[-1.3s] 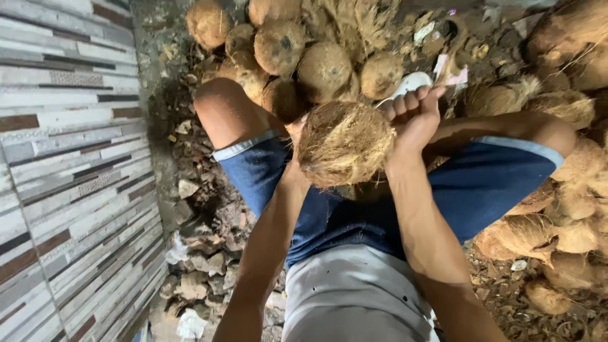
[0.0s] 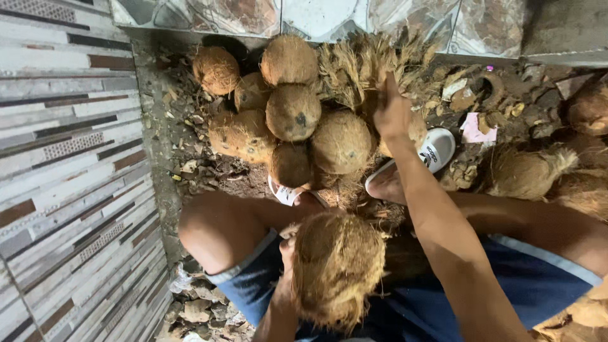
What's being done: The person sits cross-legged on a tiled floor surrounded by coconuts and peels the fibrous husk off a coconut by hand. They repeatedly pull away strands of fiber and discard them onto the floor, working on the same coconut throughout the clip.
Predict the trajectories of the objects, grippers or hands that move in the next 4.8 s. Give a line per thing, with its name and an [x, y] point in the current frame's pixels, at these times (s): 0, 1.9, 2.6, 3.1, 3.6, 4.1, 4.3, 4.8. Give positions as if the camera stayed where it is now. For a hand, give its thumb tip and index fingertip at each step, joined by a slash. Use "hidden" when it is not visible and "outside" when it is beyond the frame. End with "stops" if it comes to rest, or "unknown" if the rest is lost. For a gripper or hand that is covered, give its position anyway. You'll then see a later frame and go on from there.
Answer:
fibrous brown coconut: [338, 269] outside [388, 341] [380, 338] [391, 332] outside outside [365, 302]
left hand: [323, 220]/[322, 217] outside/[363, 299] [337, 304]/[341, 254] [348, 299]/[349, 254] [339, 298]/[350, 253] [360, 340]/[369, 277] outside/[376, 287] [344, 306]/[337, 254]
right hand: [381, 102]/[386, 79] outside/[491, 330] outside outside outside outside outside outside

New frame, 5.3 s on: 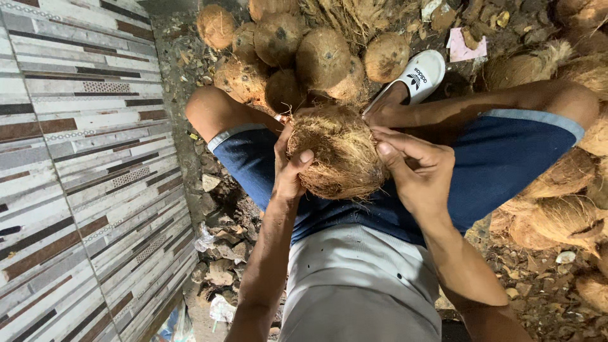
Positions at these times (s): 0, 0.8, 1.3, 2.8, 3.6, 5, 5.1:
fibrous brown coconut: [337, 153] [337, 156] [347, 168] [298, 120] [303, 123] [304, 113] [311, 120]
left hand: [312, 155]/[291, 127] [311, 144]/[305, 120] [330, 153]/[321, 121] [253, 99]/[279, 95] [260, 109]/[281, 106] [274, 103]/[286, 98] [280, 107]/[291, 109]
right hand: [380, 148]/[378, 143] [380, 162]/[369, 132] [363, 142]/[358, 144] [377, 103]/[377, 84] [363, 13]/outside outside [346, 17]/outside

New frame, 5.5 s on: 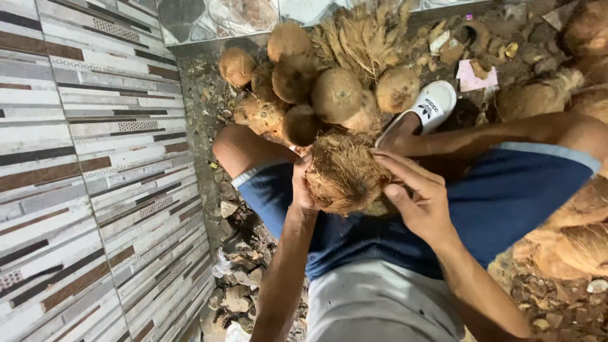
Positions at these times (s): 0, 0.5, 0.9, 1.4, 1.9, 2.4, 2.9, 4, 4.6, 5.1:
fibrous brown coconut: [344, 174] [361, 193] [374, 194] [370, 193] [349, 170] [355, 184] [362, 190] [362, 180] stops
left hand: [310, 154]/[320, 145] [321, 175]/[320, 154] [337, 178]/[348, 167] [343, 177]/[348, 167] [305, 162]/[331, 152] [324, 164]/[342, 155] [334, 164]/[352, 156] [337, 159]/[346, 150] [333, 163]/[337, 153] [339, 167]/[335, 154]
right hand: [388, 189]/[378, 163] [405, 200]/[403, 201] [417, 192]/[410, 196] [415, 181]/[406, 188] [394, 200]/[387, 179] [379, 203]/[383, 183] [383, 214]/[386, 199] [385, 202]/[385, 195] [384, 197]/[381, 175] [414, 160]/[405, 168]

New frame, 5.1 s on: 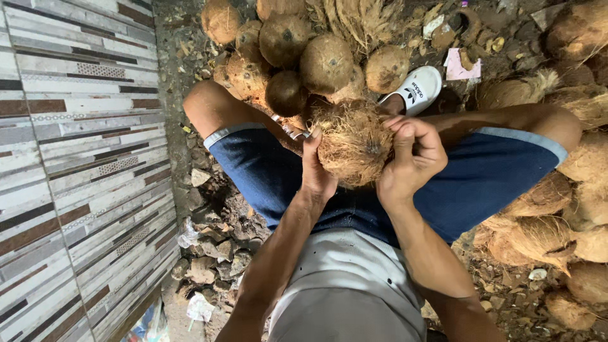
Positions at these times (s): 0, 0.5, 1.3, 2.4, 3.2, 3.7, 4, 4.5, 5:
fibrous brown coconut: [352, 143] [346, 129] [360, 144] [347, 138] [345, 143] [344, 141] [344, 142] [336, 140] [342, 144]
left hand: [328, 129]/[322, 121] [307, 118]/[324, 110] [320, 112]/[331, 123] [321, 112]/[308, 102] [313, 115]/[330, 112] [317, 123]/[327, 115] [315, 126]/[322, 115] [304, 124]/[322, 115] [304, 130]/[323, 122]
right hand: [408, 125]/[396, 134] [397, 139]/[409, 103] [388, 156]/[390, 112] [376, 134]/[374, 101] [396, 112]/[382, 126] [373, 122]/[366, 123] [397, 105]/[378, 122] [376, 137]/[370, 116] [410, 106]/[391, 125]

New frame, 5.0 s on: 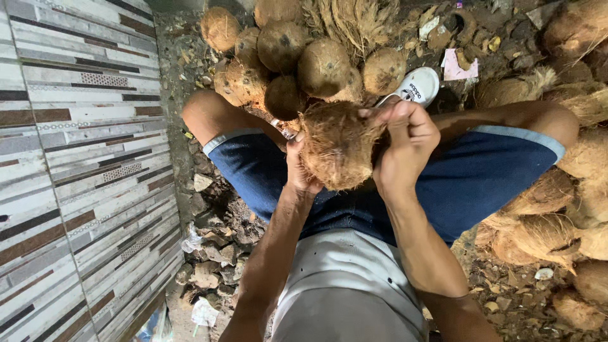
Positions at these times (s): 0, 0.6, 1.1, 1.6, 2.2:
left hand: [302, 132]/[320, 124] [305, 129]/[325, 120] [306, 133]/[327, 124] [296, 134]/[324, 123] [307, 122]/[328, 107]
right hand: [403, 106]/[386, 125] [364, 130]/[356, 121] [408, 102]/[386, 121] [432, 121]/[409, 126] [439, 140]/[415, 137]

